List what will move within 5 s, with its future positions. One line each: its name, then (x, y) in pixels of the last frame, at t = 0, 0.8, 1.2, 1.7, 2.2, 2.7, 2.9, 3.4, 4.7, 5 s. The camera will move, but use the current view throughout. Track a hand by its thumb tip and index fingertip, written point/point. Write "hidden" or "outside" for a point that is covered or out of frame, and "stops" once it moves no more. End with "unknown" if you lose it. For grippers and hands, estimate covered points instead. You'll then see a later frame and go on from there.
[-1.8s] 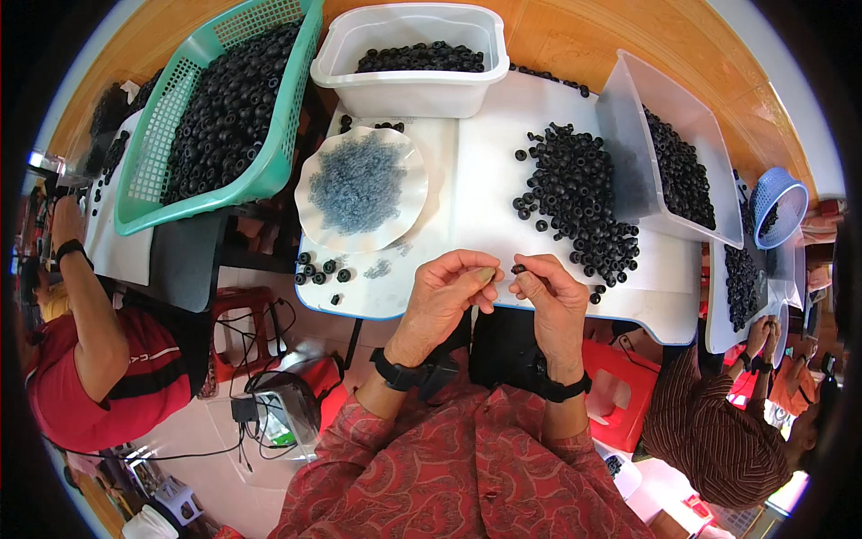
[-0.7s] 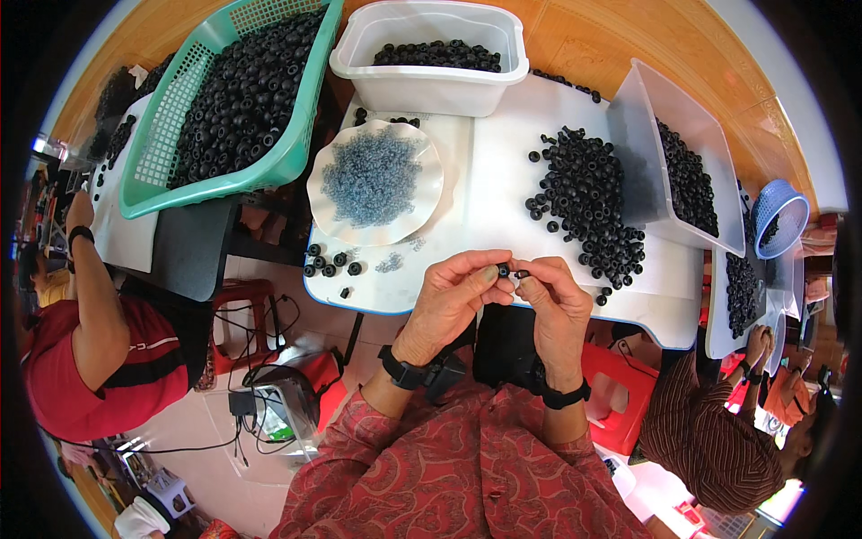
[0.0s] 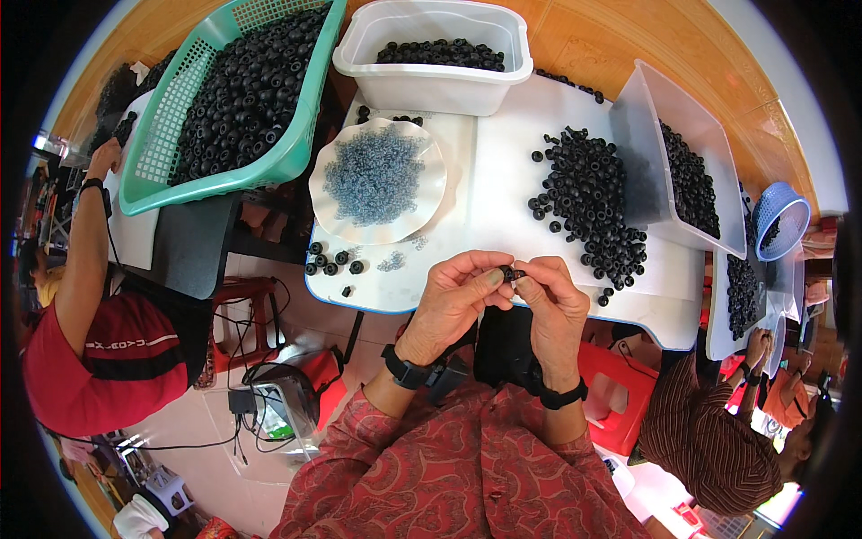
left hand: (494, 274)/(508, 257) (494, 276)/(507, 257) (496, 278)/(505, 261) (491, 279)/(500, 266) (490, 280)/(498, 266) (487, 269)/(495, 263) (488, 259)/(494, 253) (488, 247)/(493, 244) (505, 265)/(503, 256) (517, 273)/(517, 250)
right hand: (518, 282)/(519, 266) (517, 281)/(518, 267) (517, 281)/(520, 267) (512, 284)/(513, 268) (512, 284)/(513, 269) (503, 278)/(505, 269) (500, 269)/(503, 258) (497, 258)/(499, 250) (516, 259)/(517, 236) (486, 267)/(488, 220)

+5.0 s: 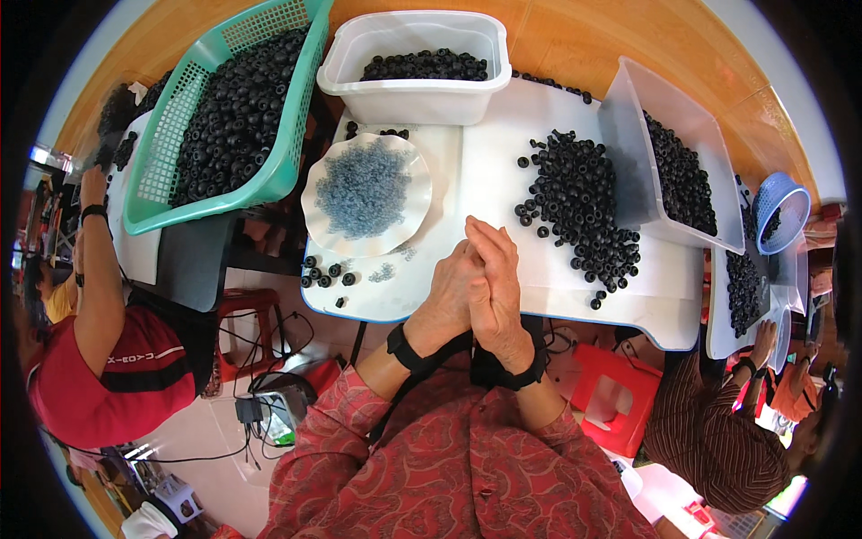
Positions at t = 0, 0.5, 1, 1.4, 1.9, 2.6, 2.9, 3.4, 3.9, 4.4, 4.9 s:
left hand: (506, 279)/(505, 257) (495, 270)/(493, 258) (488, 261)/(489, 254) (490, 270)/(489, 260) (481, 264)/(482, 259) (470, 256)/(474, 255) (489, 268)/(491, 257) (491, 267)/(493, 252) (485, 262)/(488, 252) (496, 260)/(498, 250) (499, 276)/(497, 259)
right hand: (470, 276)/(472, 229) (492, 263)/(485, 234) (500, 252)/(501, 245) (484, 252)/(484, 236) (455, 271)/(446, 241) (468, 267)/(457, 258) (497, 249)/(488, 237) (511, 255)/(511, 242) (506, 267)/(501, 231) (520, 256)/(522, 228) (482, 249)/(473, 217)

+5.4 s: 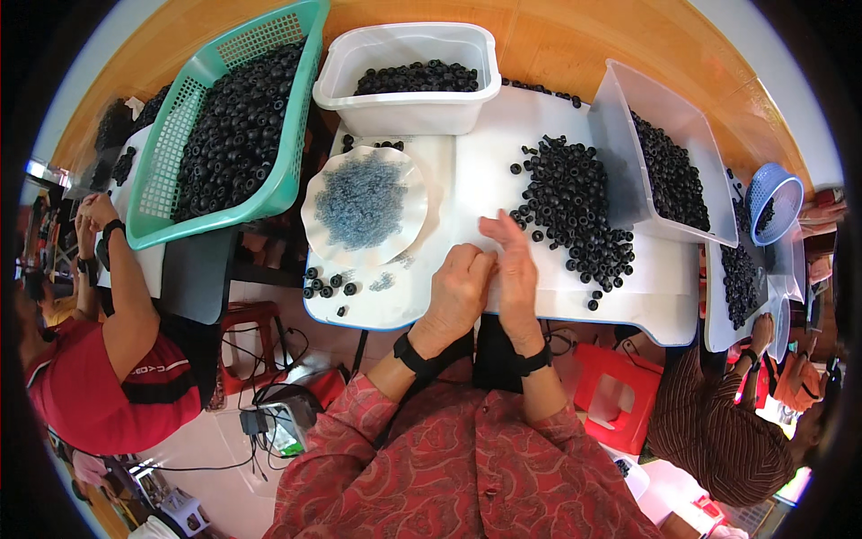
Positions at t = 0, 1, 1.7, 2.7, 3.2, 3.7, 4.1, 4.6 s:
round black plastic cap: hidden (487, 274) (498, 288) (490, 334) (490, 320) (482, 308) (470, 195) hidden
left hand: (488, 271)/(494, 257) (469, 272)/(485, 259) (485, 295)/(499, 273) (478, 336)/(495, 317) (460, 310)/(489, 316) (469, 299)/(485, 298) (463, 186)/(467, 198) (398, 98)/(408, 103)
right hand: (512, 247)/(503, 215) (499, 279)/(497, 270) (509, 294)/(510, 284) (508, 343)/(503, 329) (508, 325)/(498, 314) (496, 308)/(495, 308) (513, 273)/(516, 275) (512, 274)/(516, 275)

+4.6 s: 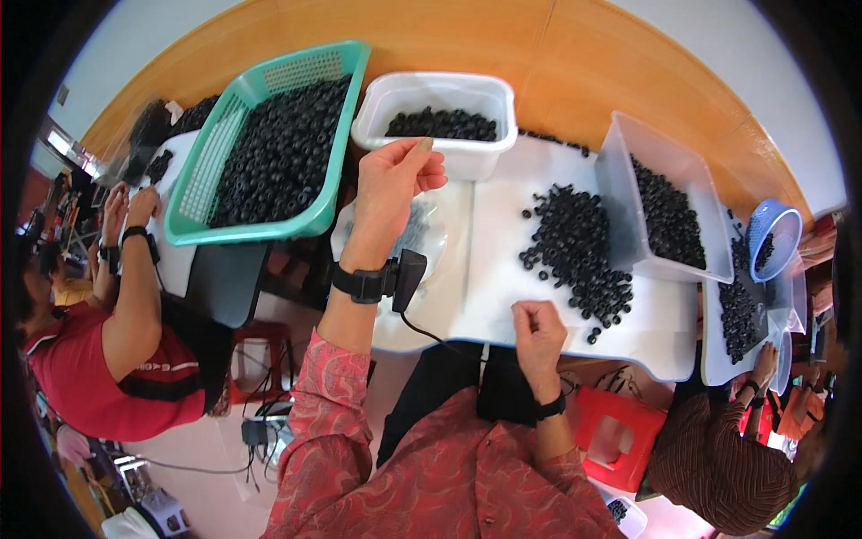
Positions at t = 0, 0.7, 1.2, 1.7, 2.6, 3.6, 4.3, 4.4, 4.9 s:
left hand: (428, 143)/(436, 148) (390, 275)/(391, 266) (393, 279)/(394, 267) (410, 266)/(411, 251) (436, 254)/(433, 232) (445, 288)/(449, 279) (464, 294)/(459, 293) (481, 299)/(479, 300) (512, 306)/(513, 315)

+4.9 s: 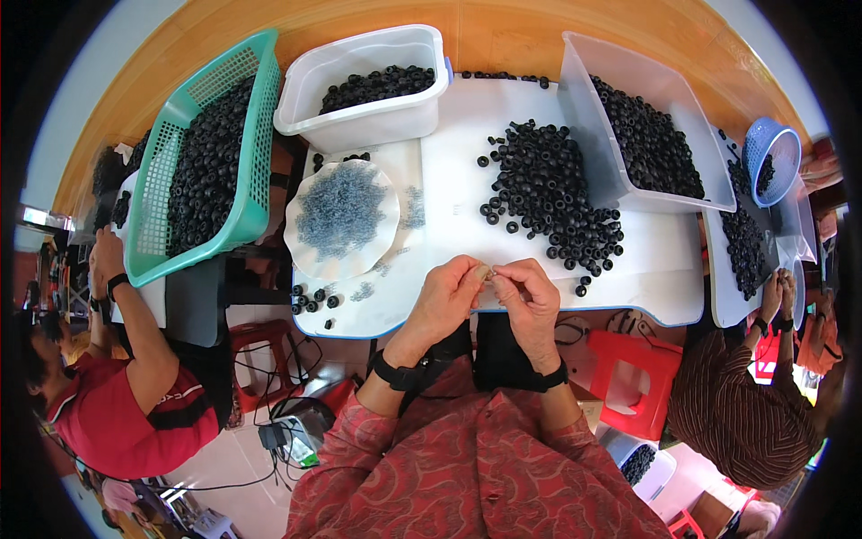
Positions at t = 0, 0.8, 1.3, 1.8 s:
round black plastic cap: (512, 226) (512, 226) (513, 232) (493, 260)
left hand: (482, 268)/(487, 276) (497, 263)/(499, 264) (506, 240)/(512, 222) (493, 269)/(496, 251)
right hand: (498, 281)/(498, 269) (507, 281)/(509, 275) (517, 275)/(521, 271) (520, 274)/(522, 271)

